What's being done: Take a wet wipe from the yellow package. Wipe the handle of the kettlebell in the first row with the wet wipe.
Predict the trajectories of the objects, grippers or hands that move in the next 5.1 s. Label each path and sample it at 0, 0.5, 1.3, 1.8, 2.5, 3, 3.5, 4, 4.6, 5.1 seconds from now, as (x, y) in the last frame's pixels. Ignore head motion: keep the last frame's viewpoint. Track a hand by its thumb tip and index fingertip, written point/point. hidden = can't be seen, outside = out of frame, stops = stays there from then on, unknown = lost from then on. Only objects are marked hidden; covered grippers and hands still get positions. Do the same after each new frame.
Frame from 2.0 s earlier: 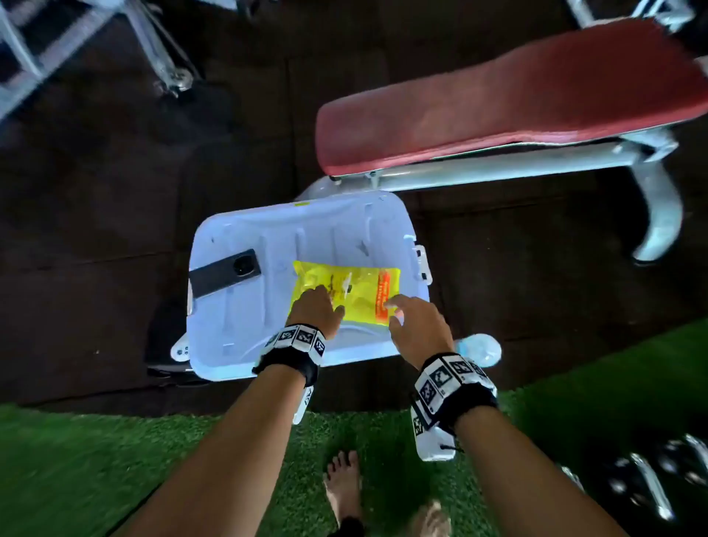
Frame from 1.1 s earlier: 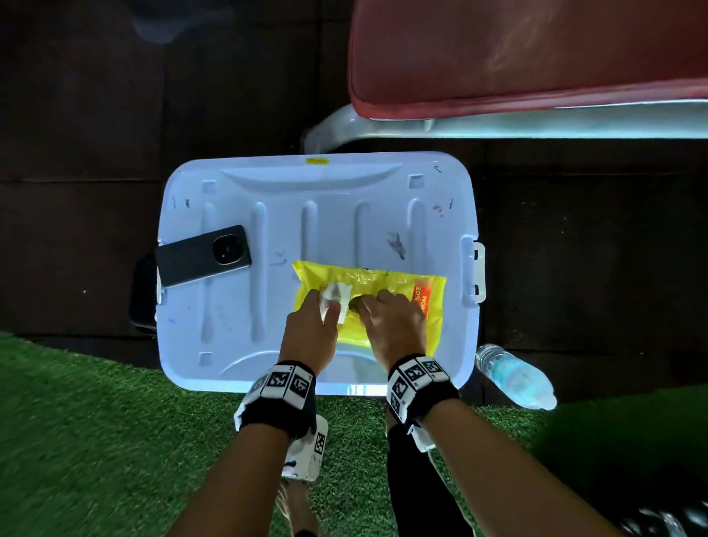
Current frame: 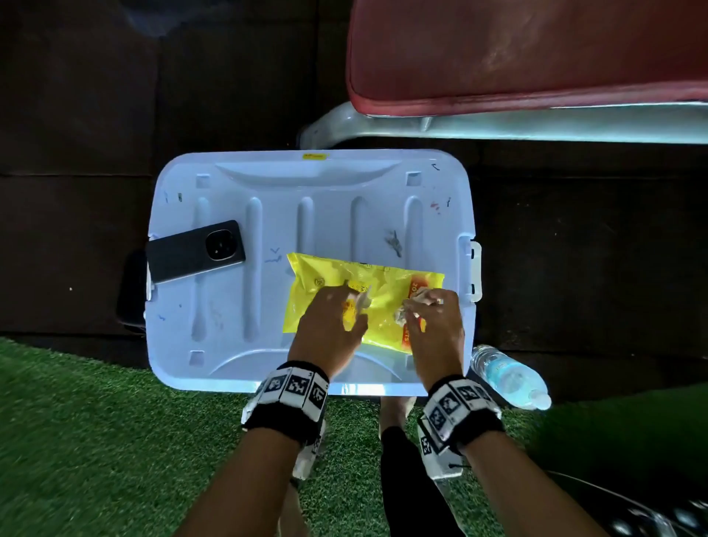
yellow wet wipe package: (364, 301) (366, 302) (403, 378) hidden hidden hidden hidden hidden hidden hidden
white wet wipe: (412, 308) (420, 308) outside outside outside outside outside outside outside outside
small black chrome-handled kettlebell: hidden hidden outside outside (560, 524) (559, 521) (562, 529) (562, 529) outside (557, 527)
left hand: (363, 315)/(358, 298) (383, 340)/(384, 295) outside (543, 513)/(563, 494) (544, 528)/(556, 510) (545, 529)/(561, 510) (547, 533)/(565, 514) (545, 533)/(562, 518) outside outside
right hand: (408, 315)/(404, 307) (428, 310)/(421, 296) outside outside outside outside outside outside outside outside

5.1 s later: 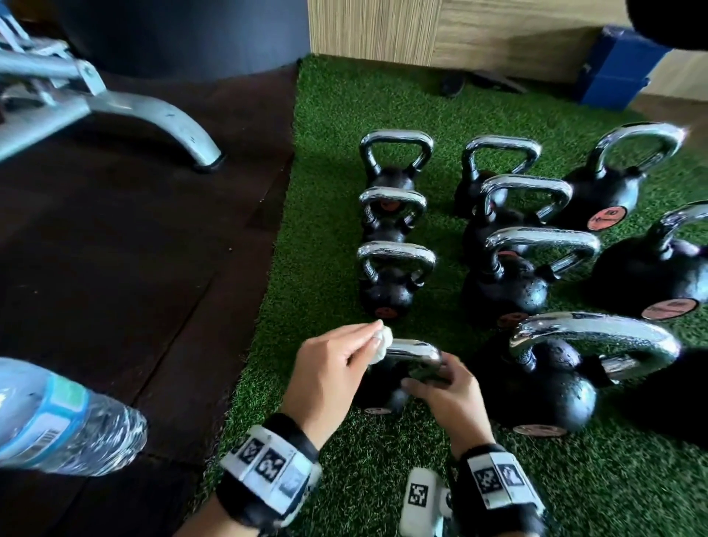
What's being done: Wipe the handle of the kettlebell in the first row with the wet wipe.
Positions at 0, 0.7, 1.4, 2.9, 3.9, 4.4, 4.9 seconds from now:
white wet wipe: (381, 344) (342, 349) (348, 371) (383, 326) (367, 399) (375, 330) (421, 324)
small black chrome-handled kettlebell: (392, 378) (387, 374) (388, 374) (381, 363) (384, 363) stops
left hand: (378, 341)/(380, 320) (330, 346)/(337, 327) (345, 377)/(338, 360) (384, 327)/(385, 317) (366, 402)/(377, 391) (367, 331)/(369, 326) (367, 359)/(381, 311)
right hand: (402, 384)/(420, 359) (391, 372)/(409, 370) (391, 370)/(411, 372) (376, 368)/(380, 349) (375, 371)/(387, 350) (381, 356)/(383, 323) (415, 328)/(421, 316)

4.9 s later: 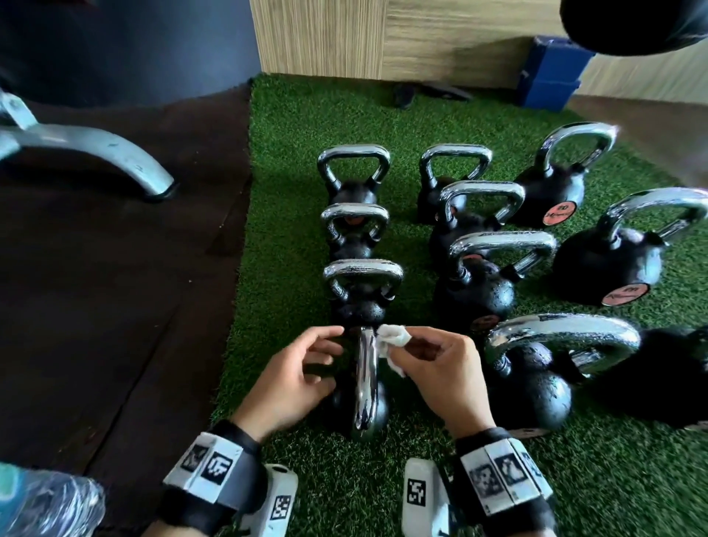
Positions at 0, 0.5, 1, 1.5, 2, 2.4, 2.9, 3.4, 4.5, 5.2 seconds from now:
white wet wipe: (392, 343) (382, 358) (378, 333) (363, 351) (354, 387) (355, 399) (366, 425) hidden (352, 359) (389, 361)
small black chrome-handled kettlebell: (363, 386) (365, 389) (362, 384) (355, 379) (346, 373) (346, 376) (356, 386) (358, 389) stops
left hand: (341, 386)/(350, 334) (379, 449)/(375, 337) (368, 440)/(364, 348) (364, 430)/(366, 370) (361, 435)/(361, 407) (360, 434)/(357, 415) (357, 444)/(366, 365) (361, 448)/(368, 354) (362, 445)/(371, 359) (354, 414)/(372, 349)
right hand: (386, 349)/(392, 335) (373, 356)/(376, 366) (374, 334)/(373, 333) (359, 364)/(362, 357) (346, 400)/(357, 397) (351, 404)/(353, 404) (358, 414)/(356, 419) (356, 400)/(348, 398) (366, 366)/(373, 371) (386, 363)/(380, 355)

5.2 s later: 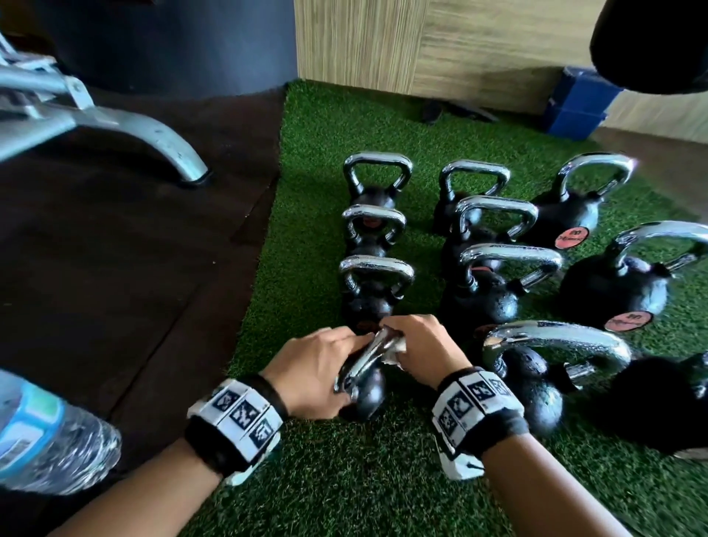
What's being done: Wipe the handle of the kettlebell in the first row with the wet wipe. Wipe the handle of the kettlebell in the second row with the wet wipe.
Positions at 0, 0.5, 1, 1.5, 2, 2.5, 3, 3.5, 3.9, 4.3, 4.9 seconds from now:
white wet wipe: (393, 350) (415, 379) (431, 267) (397, 253) (373, 261) (404, 264) (414, 283) (413, 293) (386, 229) (377, 232) (365, 255)
small black chrome-handled kettlebell: (373, 291) (373, 291) (373, 291) (371, 287) (369, 288) (374, 289) (373, 290) (373, 293) (370, 268) (370, 268) (378, 292)
left hand: (356, 392)/(380, 335) (321, 357)/(376, 325) (326, 313)/(325, 282) (373, 318)/(370, 293) (373, 317)/(374, 290) (372, 317)/(375, 290) (371, 318)/(376, 288) (362, 324)/(371, 297) (348, 211)/(360, 213) (367, 225)/(376, 220) (365, 251)/(371, 246)
right hand: (390, 351)/(385, 343) (412, 380)/(405, 345) (422, 266)/(428, 246) (396, 256)/(392, 244) (379, 260)/(373, 255) (411, 260)/(406, 257) (412, 283)/(409, 280) (415, 296)/(411, 290) (381, 236)/(382, 221) (372, 235)/(381, 209) (382, 306)/(394, 298)

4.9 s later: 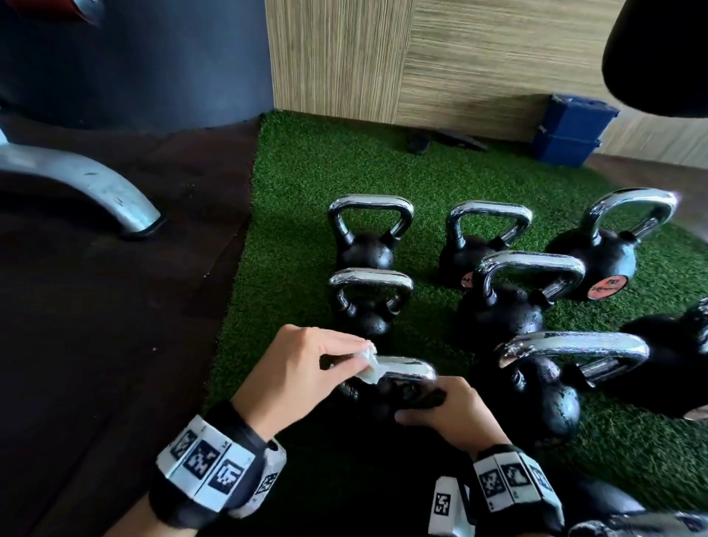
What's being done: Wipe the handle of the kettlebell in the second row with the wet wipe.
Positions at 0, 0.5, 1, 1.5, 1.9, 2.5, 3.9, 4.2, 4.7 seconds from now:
white wet wipe: (370, 365) (337, 368) (334, 395) (357, 344) (365, 347) (381, 351) (357, 370) (362, 333) (397, 337)
left hand: (368, 359)/(377, 349) (327, 383)/(330, 356) (328, 404)/(327, 383) (360, 348)/(356, 335) (370, 349)/(371, 338) (377, 353)/(374, 339) (347, 373)/(346, 356) (350, 344)/(344, 323) (350, 364)/(374, 328)
right hand: (394, 422)/(409, 403) (396, 422)/(411, 405) (396, 422)/(411, 404) (413, 441)/(400, 437) (380, 402)/(376, 381) (381, 402)/(374, 388) (403, 349)/(401, 335) (366, 344)/(364, 314) (391, 345)/(401, 333)

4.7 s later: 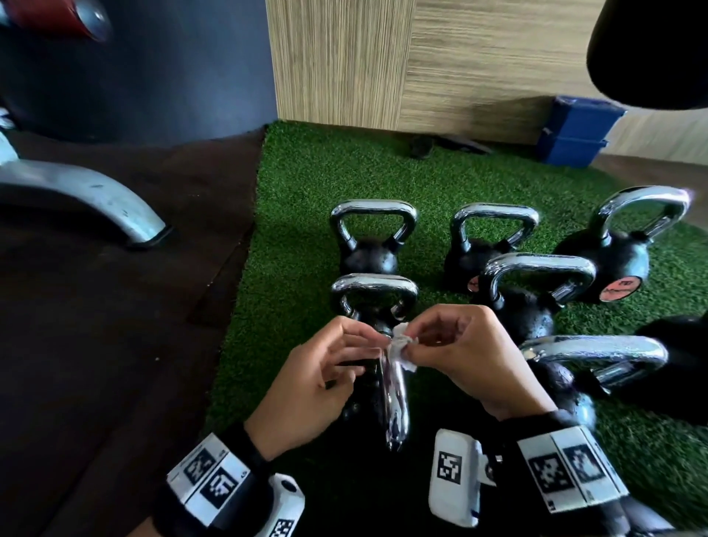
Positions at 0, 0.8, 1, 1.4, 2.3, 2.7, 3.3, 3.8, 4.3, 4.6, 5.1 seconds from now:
white wet wipe: (402, 345) (396, 359) (400, 358) (398, 345) (341, 379) (335, 405) (349, 406) (358, 405) (382, 387) (392, 372) hidden
small black chrome-handled kettlebell: (384, 399) (377, 392) (377, 392) (375, 389) (354, 380) (343, 371) (355, 384) (360, 389) (368, 394) (369, 396) (374, 398)
left hand: (353, 374)/(378, 336) (393, 440)/(380, 346) (393, 443)/(379, 349) (391, 443)/(382, 351) (371, 429)/(376, 377) (368, 423)/(372, 386) (369, 433)/(375, 401) (375, 446)/(386, 374) (379, 449)/(385, 361) (379, 447)/(386, 358) (379, 453)/(380, 363)
right hand: (396, 354)/(406, 341) (385, 369)/(396, 355) (387, 362)/(393, 347) (393, 351)/(394, 331) (341, 386)/(340, 378) (339, 407)/(339, 397) (348, 395)/(344, 408) (355, 421)/(338, 403) (366, 402)/(359, 387) (371, 386)/(382, 370) (388, 371)/(396, 372)

